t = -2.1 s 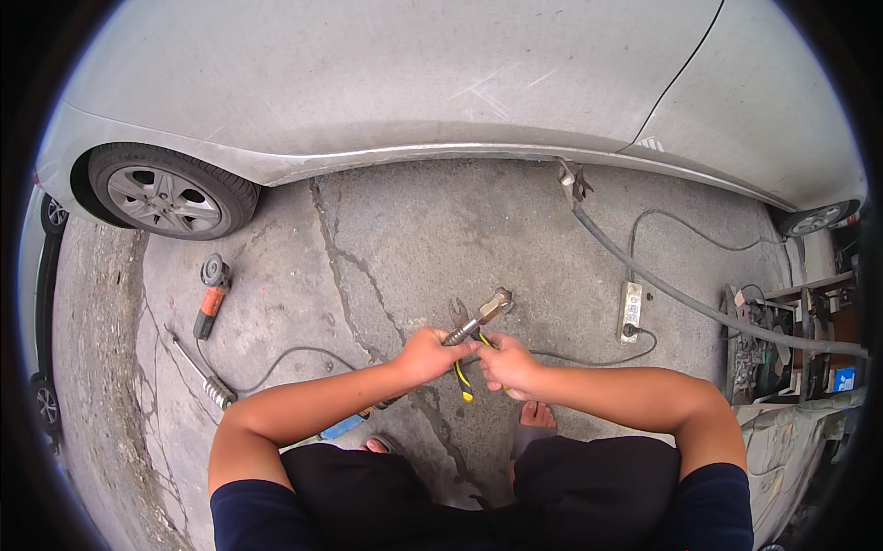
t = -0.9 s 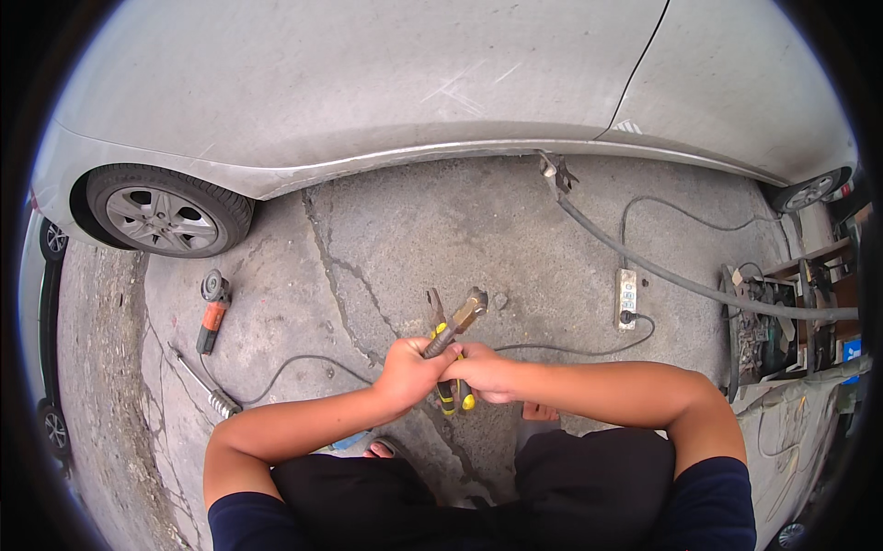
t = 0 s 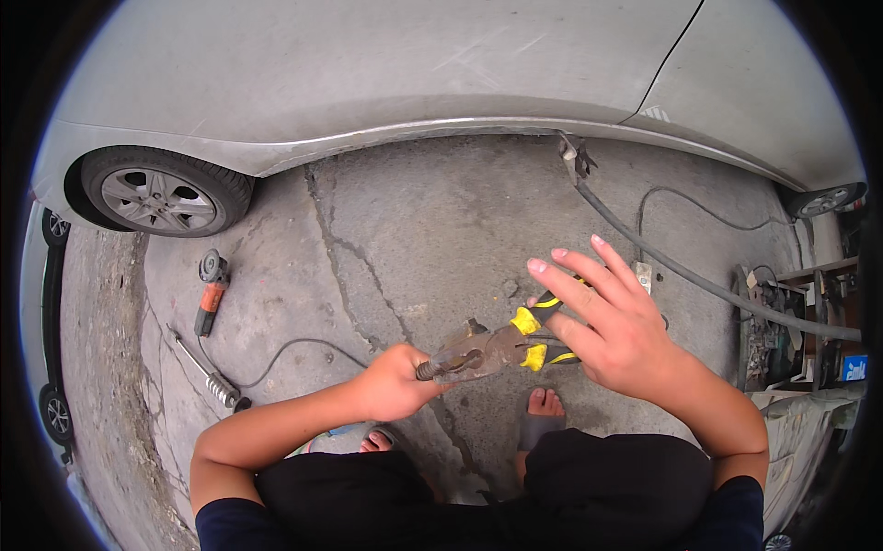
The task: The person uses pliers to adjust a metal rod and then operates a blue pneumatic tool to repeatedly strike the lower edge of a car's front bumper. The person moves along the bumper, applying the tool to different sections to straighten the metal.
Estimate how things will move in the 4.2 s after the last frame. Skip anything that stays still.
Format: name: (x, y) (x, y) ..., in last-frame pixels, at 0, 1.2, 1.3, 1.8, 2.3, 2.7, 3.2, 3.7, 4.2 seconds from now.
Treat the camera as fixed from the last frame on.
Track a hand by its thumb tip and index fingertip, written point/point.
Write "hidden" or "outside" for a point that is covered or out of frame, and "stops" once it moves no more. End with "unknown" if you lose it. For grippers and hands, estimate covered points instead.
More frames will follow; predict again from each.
yellow and black pliers: (531, 339) (557, 335) (559, 339) (559, 342) (545, 337) (598, 276) (576, 276) stops
blue-handled slide hammer dent puller: (397, 388) (413, 399) (413, 400) (416, 402) (410, 391) (410, 372) (390, 351) (380, 357) (365, 293)
left hand: (451, 381)/(440, 377) (465, 395)/(440, 414) (464, 398)/(442, 412) (464, 405)/(447, 415) (465, 381)/(430, 403) (465, 361)/(425, 381) (434, 329)/(410, 351) (312, 419)/(310, 435) (305, 364)/(305, 377)
right hand: (568, 336)/(565, 320) (592, 331)/(589, 320) (594, 334)/(592, 323) (584, 345)/(574, 298) (580, 368)/(559, 338) (596, 301)/(605, 293) (403, 399)/(407, 364) (347, 347)/(348, 364) (327, 298)/(339, 325)

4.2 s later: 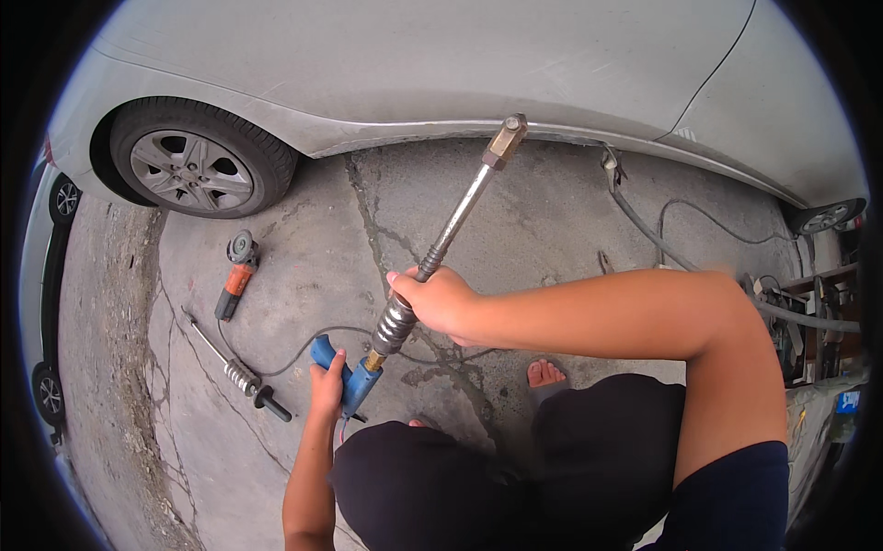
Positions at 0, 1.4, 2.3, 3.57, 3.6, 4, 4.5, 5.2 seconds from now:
blue-handled slide hammer dent puller: (418, 280) (455, 256) (457, 245) (455, 258) (462, 260) (426, 288) (418, 255) (418, 256)
left hand: (341, 351)/(337, 366) (397, 363)/(378, 381) (401, 361)/(384, 382) (384, 364)/(369, 377) (385, 362)/(370, 374) (356, 384)/(347, 392) (361, 365)/(350, 374) (355, 359)/(351, 371)
right hand: (391, 277)/(401, 305) (454, 221)/(455, 239) (448, 206)/(451, 218) (462, 210)/(471, 230) (475, 210)/(484, 233) (467, 231)/(458, 253) (438, 199)/(426, 223) (408, 234)/(411, 249)

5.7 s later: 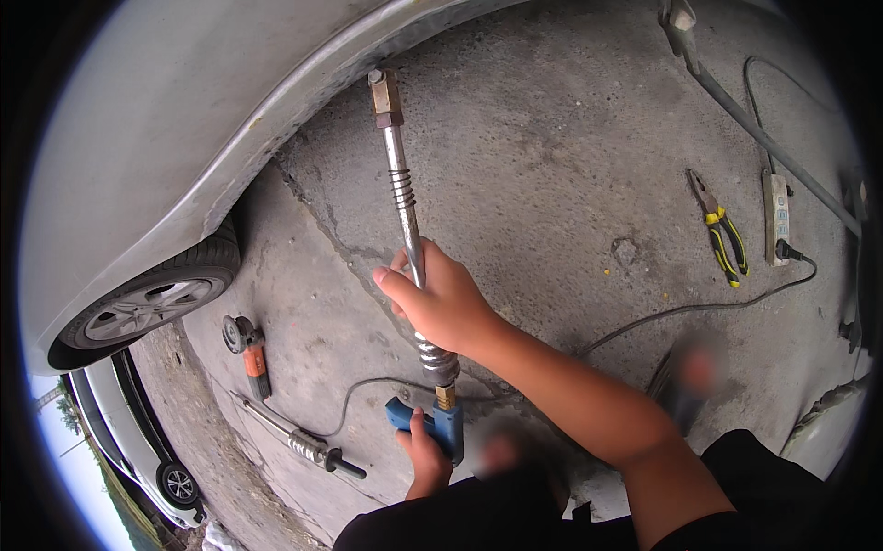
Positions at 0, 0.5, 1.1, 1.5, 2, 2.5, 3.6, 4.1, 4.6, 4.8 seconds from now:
blue-handled slide hammer dent puller: (419, 270) (405, 273) (429, 261) (425, 254) (427, 260) (418, 264) (433, 258) (427, 268) (449, 275) (427, 273)
left hand: (414, 408)/(416, 413) (422, 411)/(427, 414) (419, 407)/(419, 413) (421, 402)/(420, 408) (424, 403)/(427, 405) (419, 403)/(421, 408) (416, 397)/(418, 406) (432, 401)/(433, 408) (436, 409)/(433, 418) (425, 410)/(429, 414)
right hand: (381, 268)/(407, 280) (389, 198)/(402, 262) (417, 196)/(415, 249) (409, 191)/(411, 243) (403, 205)/(410, 248) (388, 212)/(401, 247) (381, 270)/(411, 284) (391, 208)/(409, 249) (423, 224)/(435, 260) (397, 219)/(407, 258)

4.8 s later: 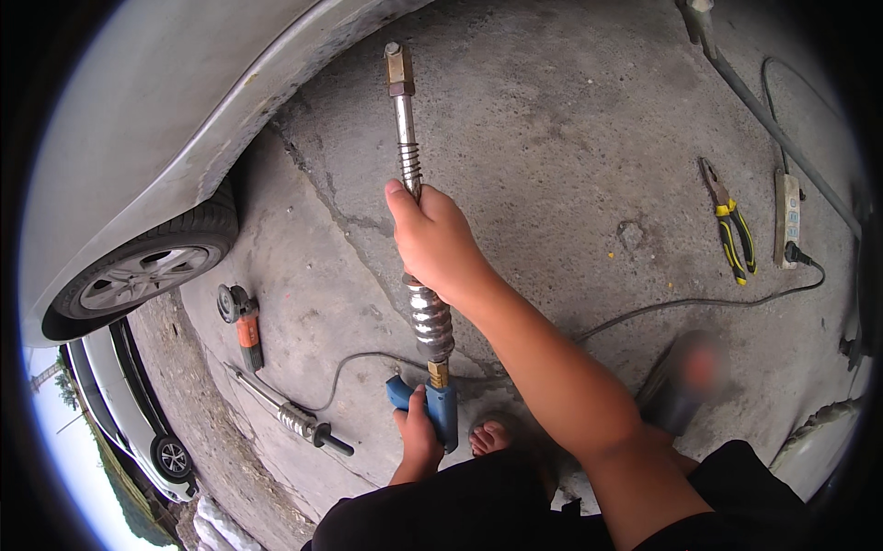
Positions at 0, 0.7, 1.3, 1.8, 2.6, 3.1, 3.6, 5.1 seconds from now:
blue-handled slide hammer dent puller: (421, 248) (414, 247) (415, 246) (417, 242) (452, 262) (430, 240) (442, 236) (479, 253)
right hand: (390, 188)/(399, 230) (375, 187)/(387, 228) (374, 191)/(388, 228) (357, 180)/(378, 212) (422, 207)/(437, 232) (386, 188)/(405, 215) (404, 178)/(424, 207) (435, 281)/(447, 292)

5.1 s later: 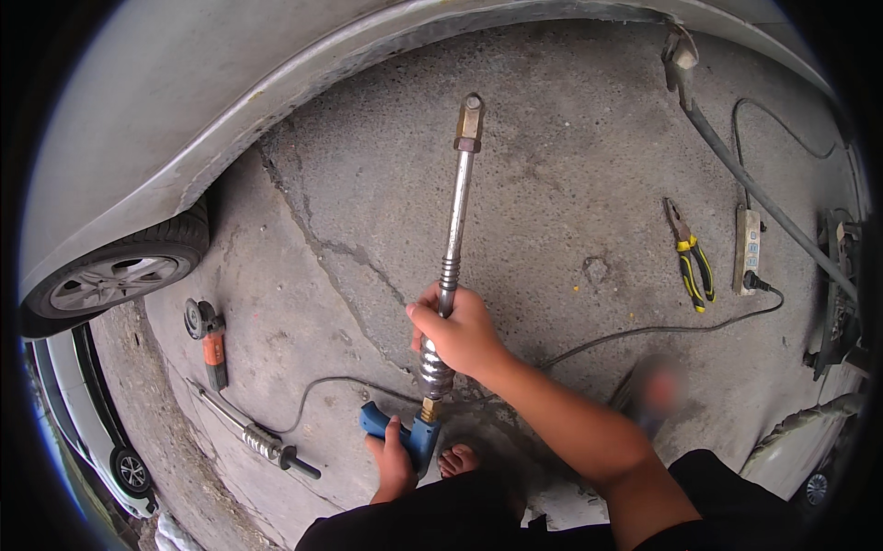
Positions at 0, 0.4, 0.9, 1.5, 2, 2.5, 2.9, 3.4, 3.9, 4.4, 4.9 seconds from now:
blue-handled slide hammer dent puller: (448, 282) (436, 257) (436, 257) (436, 255) (431, 268) (432, 261) (431, 259) (440, 264) (430, 263) stops
left hand: (391, 420)/(387, 423) (401, 402)/(398, 407) (403, 404)/(400, 407) (394, 403)/(397, 407) (402, 412)/(400, 417) (402, 406)/(403, 412) (402, 406)/(404, 410) (393, 406)/(400, 409) (398, 408)/(400, 412) (399, 407)/(402, 413) (391, 407)/(406, 408)
right hand: (410, 310)/(420, 320) (401, 285)/(409, 293) (401, 288)/(409, 295) (401, 191)/(409, 197) (399, 306)/(403, 303) (399, 295)/(403, 294) (398, 297)/(404, 294) (398, 300)/(405, 291) (409, 209)/(436, 251) (405, 216)/(409, 254) (395, 241)/(407, 261)

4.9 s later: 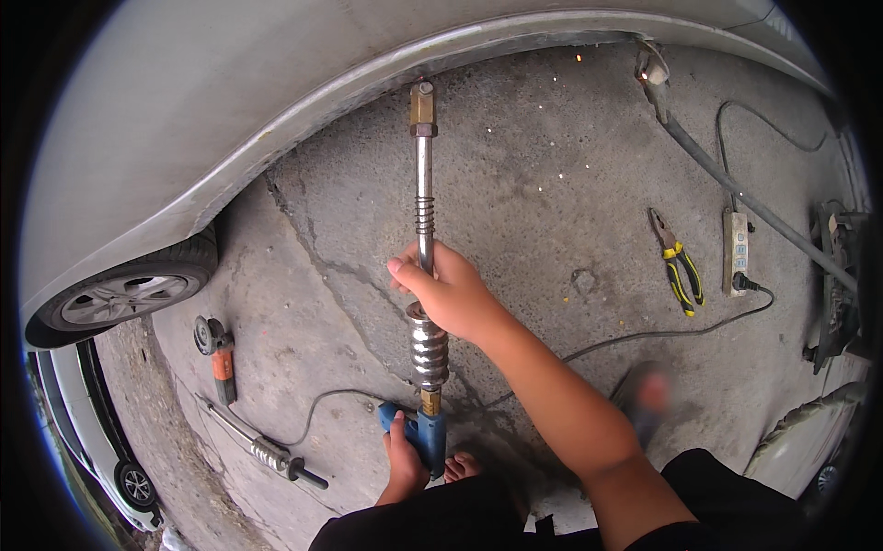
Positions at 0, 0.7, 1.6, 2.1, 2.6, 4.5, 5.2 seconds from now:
blue-handled slide hammer dent puller: (426, 278) (424, 280) (434, 278) (416, 274) (391, 278) (428, 269) (430, 273)
right hand: (394, 263)/(406, 280) (405, 207)/(412, 256) (409, 227)/(425, 251) (410, 243)/(419, 271) (396, 236)/(409, 264) (394, 289)/(414, 297) (405, 219)/(434, 251)

